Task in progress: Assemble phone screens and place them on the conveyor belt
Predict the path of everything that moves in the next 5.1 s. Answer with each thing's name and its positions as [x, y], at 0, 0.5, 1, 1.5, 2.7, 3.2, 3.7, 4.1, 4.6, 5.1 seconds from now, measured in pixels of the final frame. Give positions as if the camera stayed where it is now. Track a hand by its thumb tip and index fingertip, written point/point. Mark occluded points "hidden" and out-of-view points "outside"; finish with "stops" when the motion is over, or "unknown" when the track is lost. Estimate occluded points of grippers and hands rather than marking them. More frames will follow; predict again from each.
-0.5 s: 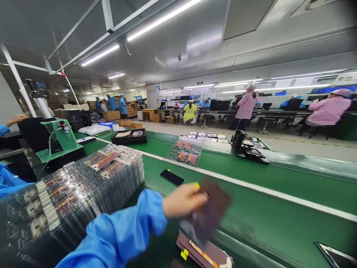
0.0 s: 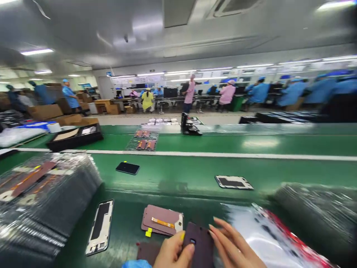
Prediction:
phone screen with mauve back: [198, 246] [202, 260] [197, 251] [186, 237] [230, 238] [237, 234] [239, 238] [209, 246] [203, 259] [196, 254]
blue-edged phone frame: [234, 182] [234, 182] [234, 182] [234, 182] [234, 182] [187, 175] [186, 210] [196, 246] [192, 239] [188, 241]
left hand: [196, 246]/[202, 243] [200, 252]/[207, 252] [200, 248]/[201, 245] [189, 208]/[185, 215] [215, 198]/[222, 214] [180, 171]/[179, 169] [167, 203]/[166, 183] [173, 261]/[178, 212] outside/[187, 217] outside/[190, 219]

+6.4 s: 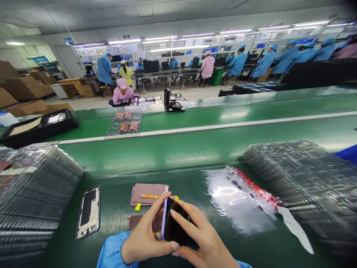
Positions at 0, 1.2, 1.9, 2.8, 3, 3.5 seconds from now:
phone screen with mauve back: [180, 223] [169, 204] [176, 193] [175, 193] [177, 193] [183, 188]
blue-edged phone frame: [167, 221] [167, 206] [175, 195] [173, 195] [176, 194] [182, 190]
left hand: [177, 249]/[171, 195] [149, 177]/[164, 176] [167, 209]/[163, 214] [167, 209]/[161, 217] [166, 209]/[168, 211] [174, 217]/[170, 226]
right hand: [175, 249]/[171, 213] [187, 222]/[176, 227] [191, 219]/[180, 217] [192, 214]/[178, 213] [194, 213]/[181, 215] [196, 214]/[184, 215]

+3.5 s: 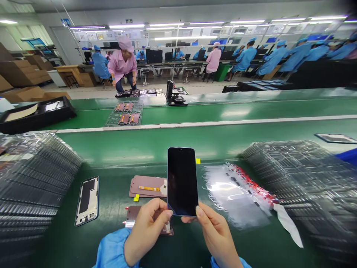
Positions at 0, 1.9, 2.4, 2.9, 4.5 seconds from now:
phone screen with mauve back: [182, 182] [96, 155] stops
blue-edged phone frame: [182, 183] [96, 157] stops
phone screen with mauve back: hidden [32, 130] [176, 209] [174, 211] [165, 190]
left hand: [174, 209]/[168, 218] [42, 139]/[47, 139] [171, 212]/[172, 197] [172, 204]/[176, 196] [160, 169]/[159, 174]

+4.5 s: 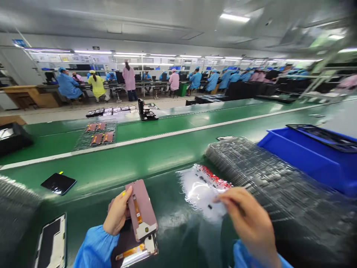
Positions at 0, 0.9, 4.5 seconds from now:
phone screen with mauve back: [142, 209] [129, 228] [119, 217]
left hand: [137, 188]/[137, 193] [115, 223]/[119, 214] unknown
right hand: [223, 202]/[217, 201] [138, 238]/[136, 228] unknown

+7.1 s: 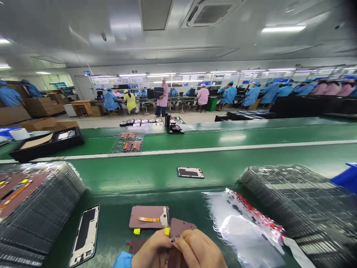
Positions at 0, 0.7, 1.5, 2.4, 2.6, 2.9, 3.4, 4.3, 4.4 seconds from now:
phone screen with mauve back: [180, 242] [164, 225] [176, 217] [204, 220] [202, 220] [207, 230] [190, 251] [182, 255] [182, 257]
blue-edged phone frame: [190, 173] [190, 173] [190, 173] [159, 171] [154, 171] [163, 210] [172, 235] [166, 232] [166, 233]
clear protective film: hidden [206, 251] [228, 213] hidden hidden hidden hidden hidden hidden
left hand: [179, 236]/[183, 243] [168, 198]/[166, 207] [174, 191]/[176, 195] [154, 171]/[153, 165] [151, 168]/[145, 159] [148, 214]/[147, 188] [162, 261]/[164, 208] outside/[172, 212] outside/[172, 213]
right hand: [181, 245]/[175, 245] outside [227, 201]/[224, 203] [211, 199]/[191, 201] [211, 200]/[192, 198] [214, 230]/[205, 201] [192, 263]/[185, 224] outside/[176, 232] outside/[175, 234]

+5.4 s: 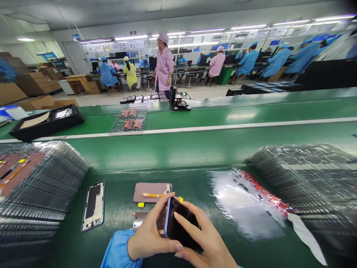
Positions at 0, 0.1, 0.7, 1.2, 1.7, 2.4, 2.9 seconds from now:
phone screen with mauve back: [182, 224] [183, 224] [182, 227] [181, 217] [173, 209] [185, 188] [181, 184]
blue-edged phone frame: [169, 220] [169, 220] [169, 222] [181, 218] [172, 211] [185, 189] [181, 186]
left hand: [182, 254]/[175, 195] [181, 254]/[174, 195] [179, 259]/[173, 195] [163, 199]/[171, 192] [156, 182]/[169, 185] [180, 213]/[174, 228] [176, 209]/[171, 221]
right hand: [178, 251]/[177, 216] [178, 250]/[177, 215] [180, 250]/[175, 217] [186, 245]/[189, 196] [193, 224]/[180, 225] [201, 210]/[188, 202] [192, 207]/[183, 199]

